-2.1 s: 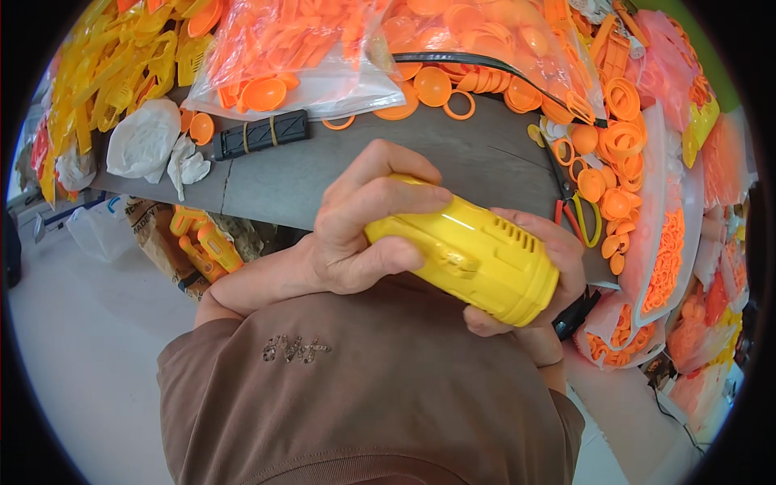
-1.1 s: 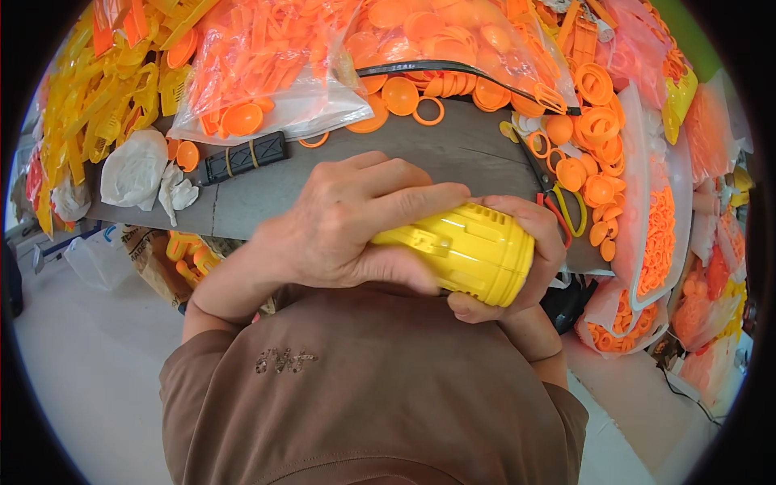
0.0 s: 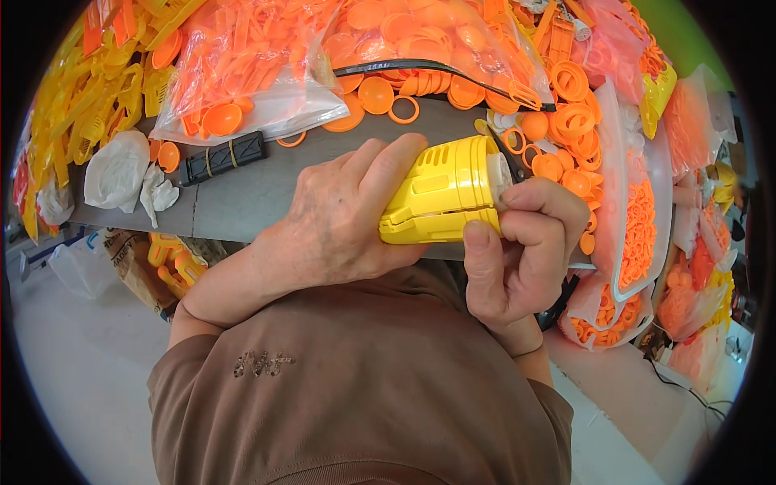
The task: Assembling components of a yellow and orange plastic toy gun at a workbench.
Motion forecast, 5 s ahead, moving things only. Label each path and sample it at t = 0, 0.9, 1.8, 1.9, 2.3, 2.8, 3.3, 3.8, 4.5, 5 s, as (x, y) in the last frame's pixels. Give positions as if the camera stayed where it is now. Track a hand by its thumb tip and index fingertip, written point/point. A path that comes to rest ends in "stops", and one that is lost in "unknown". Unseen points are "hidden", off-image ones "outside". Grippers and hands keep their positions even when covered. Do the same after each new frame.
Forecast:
yellow toy bubble gun: (424, 194) (428, 197) (430, 193) (434, 201) (427, 200) (393, 164) (287, 169) (304, 185) (290, 195) (296, 194)
left hand: (409, 229)/(421, 140) (411, 231)/(423, 144) (417, 228)/(423, 139) (420, 229)/(426, 142) (420, 229)/(429, 144) (411, 201)/(408, 102) (246, 176)/(295, 93) (282, 203)/(320, 111) (265, 226)/(299, 114) (242, 256)/(295, 111)
right hand: (462, 225)/(495, 226) (460, 229)/(501, 219) (454, 241)/(513, 185) (441, 262)/(522, 157) (413, 223)/(453, 153) (365, 201)/(396, 102) (406, 272)/(405, 173) (376, 190)/(375, 182) (425, 303)/(421, 179) (387, 304)/(419, 201)

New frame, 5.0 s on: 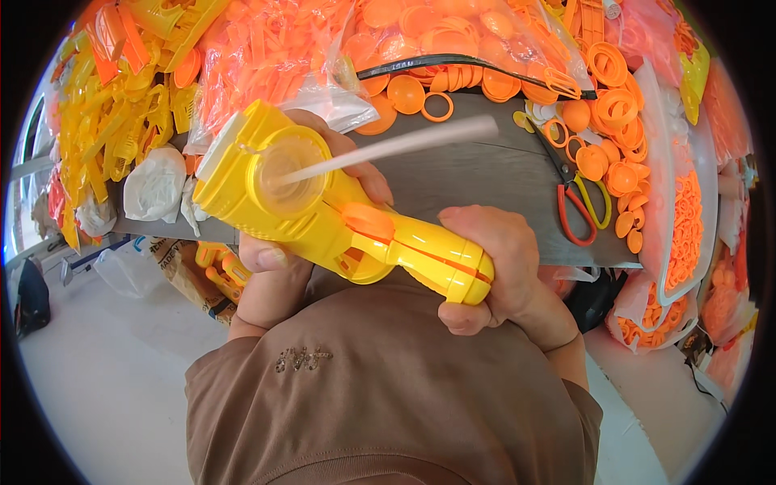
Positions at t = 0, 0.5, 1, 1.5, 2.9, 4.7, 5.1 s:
yellow toy bubble gun: (321, 212) (331, 209) (343, 218) (346, 211) (350, 222) (353, 236) (334, 240)
left hand: (272, 274)/(315, 125) (287, 272)/(323, 131) (306, 297)/(319, 145) (299, 284)/(336, 136) (339, 274)/(367, 153) (294, 192)/(366, 146) (278, 181)/(347, 131)
right hand: (419, 318)/(450, 213) (425, 309)/(447, 221) (448, 361)/(455, 219) (426, 321)/(461, 226) (364, 251)/(420, 208) (360, 178)/(383, 193) (334, 178)/(368, 188)

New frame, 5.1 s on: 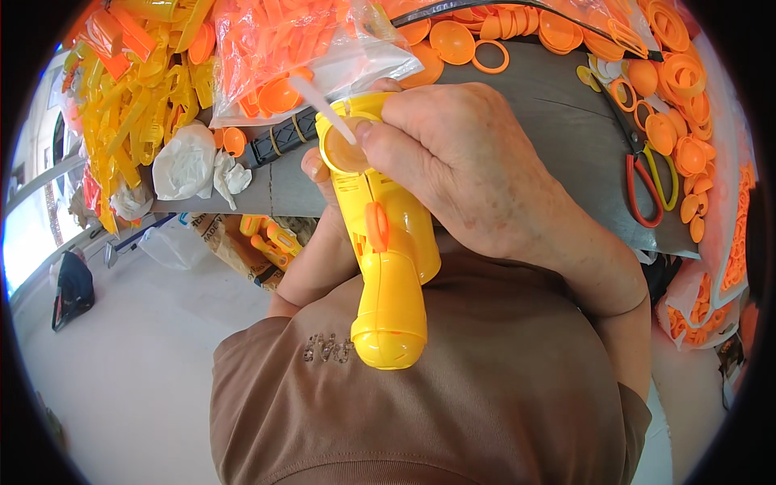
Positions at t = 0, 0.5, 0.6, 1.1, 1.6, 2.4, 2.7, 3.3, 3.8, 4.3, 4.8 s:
yellow toy bubble gun: (376, 212) (406, 204) (406, 202) (390, 192) (397, 224) (350, 202) (341, 205) (370, 181) (363, 145) (409, 119) (406, 129)
orange dome cap: (661, 133) (661, 133) (661, 133) (661, 133) (661, 133) (661, 133) (661, 133) (661, 133) (662, 131) (642, 171) (560, 143)
left hand: (308, 149)/(387, 88) (364, 171)/(398, 81) (372, 177)/(394, 80) (409, 232)/(362, 75) (417, 307)/(377, 100) (303, 271)/(337, 111) (312, 307)/(297, 115) (295, 201)/(355, 97) (292, 146)/(334, 68) (339, 101)/(382, 47) (343, 120)/(376, 48)
right hand: (370, 141)/(413, 151) (424, 151)/(446, 149) (426, 157)/(449, 154) (432, 268)/(467, 192) (411, 274)/(482, 216) (519, 280)/(492, 186) (485, 338)/(479, 198) (468, 267)/(471, 176) (659, 142)/(665, 130) (656, 179)/(640, 152) (572, 158)/(543, 124)

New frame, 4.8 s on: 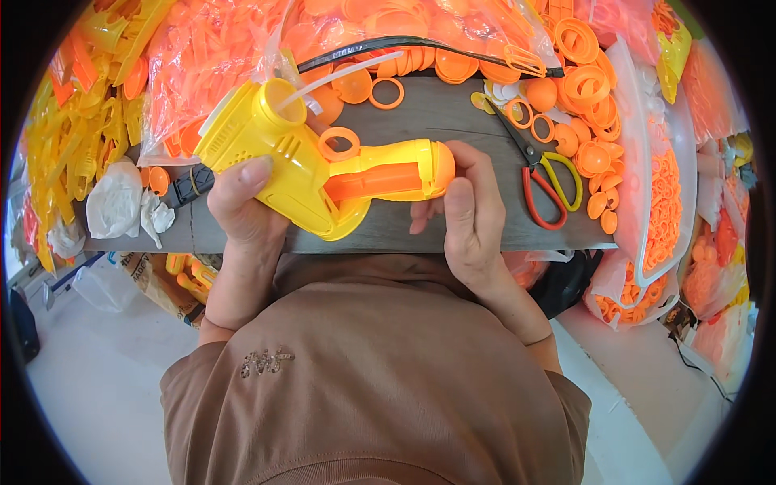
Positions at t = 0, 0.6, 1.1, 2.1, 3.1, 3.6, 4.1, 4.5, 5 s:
yellow toy bubble gun: (303, 170) (304, 195) (300, 218) (325, 187) (349, 199) (351, 197) (357, 236) (389, 229) (408, 221)
orange dome cap: (445, 167) (434, 217) (418, 254) (440, 217) (448, 244) hidden hidden hidden hidden
small thin orange ring: (519, 113) (519, 113) (519, 113) (515, 106) (449, 165) (405, 168) (414, 238) (434, 223) (460, 208)
left hand: (249, 165)/(282, 93) (264, 214)/(290, 121) (260, 228)/(299, 142) (300, 187)/(321, 120) (352, 207)/(367, 143) (374, 219)/(363, 144) (379, 284)/(365, 190) (399, 270)/(396, 175) (428, 260)/(418, 154)
right hand: (455, 180)/(432, 152) (429, 226)/(424, 209) (405, 282)/(417, 253) (521, 121)/(527, 113) (457, 190)/(443, 137) (405, 194)/(400, 138) (408, 259)/(418, 237) (482, 195)/(480, 173) (598, 77)/(615, 77)

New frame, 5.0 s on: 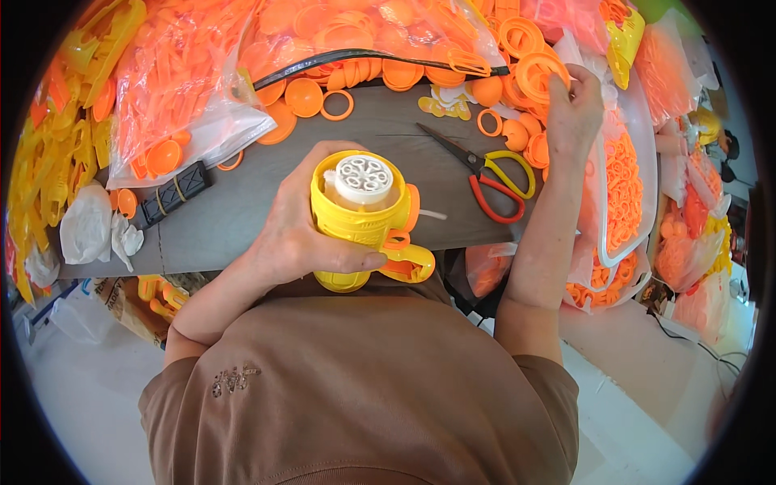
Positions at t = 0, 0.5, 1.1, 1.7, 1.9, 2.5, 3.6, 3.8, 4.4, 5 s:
yellow toy bubble gun: (361, 224) (361, 221) (366, 224) (369, 228) (373, 237) (356, 242) (384, 223) (395, 190) (356, 204) (352, 196)
small thin orange ring: (411, 207) (411, 217) (410, 241) (405, 241) (409, 254) (392, 236) (447, 210) (457, 205) (391, 242) (394, 227)
wide orange muzzle ring: (542, 78) (374, 141) (385, 173) (389, 182) (390, 201) (369, 187) (410, 165) (468, 134) (441, 184) (436, 171)
left hand: (383, 259)/(368, 160) (385, 259)/(395, 133) (393, 251)/(378, 109) (397, 259)/(405, 194) (393, 269)/(407, 207) (385, 250)/(383, 161) (422, 240)/(395, 114) (377, 245)/(368, 143) (323, 214)/(311, 173) (175, 139)/(169, 127)
right hand: (544, 71)/(562, 69) (474, 161)/(415, 100) (409, 236)/(353, 158) (396, 250)/(356, 180) (419, 254)/(362, 188) (401, 222)/(348, 190) (406, 187)/(386, 139) (455, 144)/(429, 110) (451, 182)/(424, 148) (440, 167)/(414, 139)

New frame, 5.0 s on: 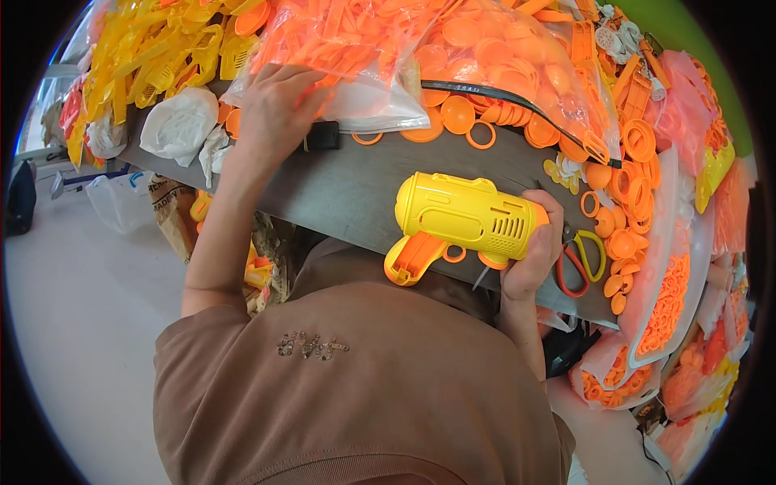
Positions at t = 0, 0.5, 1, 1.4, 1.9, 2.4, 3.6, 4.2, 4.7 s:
wide orange muzzle ring: (538, 228) (536, 227) (537, 228) (534, 225) (536, 223) (536, 225) (527, 224) (520, 216) (538, 230)
orange sight rail piece: hidden hidden hidden hidden (350, 85) (368, 98) (457, 191) (460, 190) (459, 197)
left hand: (320, 89)/(317, 76) (307, 93)/(331, 80) (326, 87)/(345, 76) (343, 99)/(358, 87) (337, 95)/(346, 78) (376, 106)/(375, 84) (445, 254)/(464, 173) (445, 252)/(465, 175) (441, 259)/(441, 188)
right hand: (547, 227)/(531, 193) (542, 226)/(530, 193) (540, 224)/(529, 191) (540, 222)/(528, 191) (541, 221)/(529, 190) (540, 224)/(529, 190) (527, 227)/(512, 188) (530, 212)/(509, 185) (535, 232)/(525, 195)

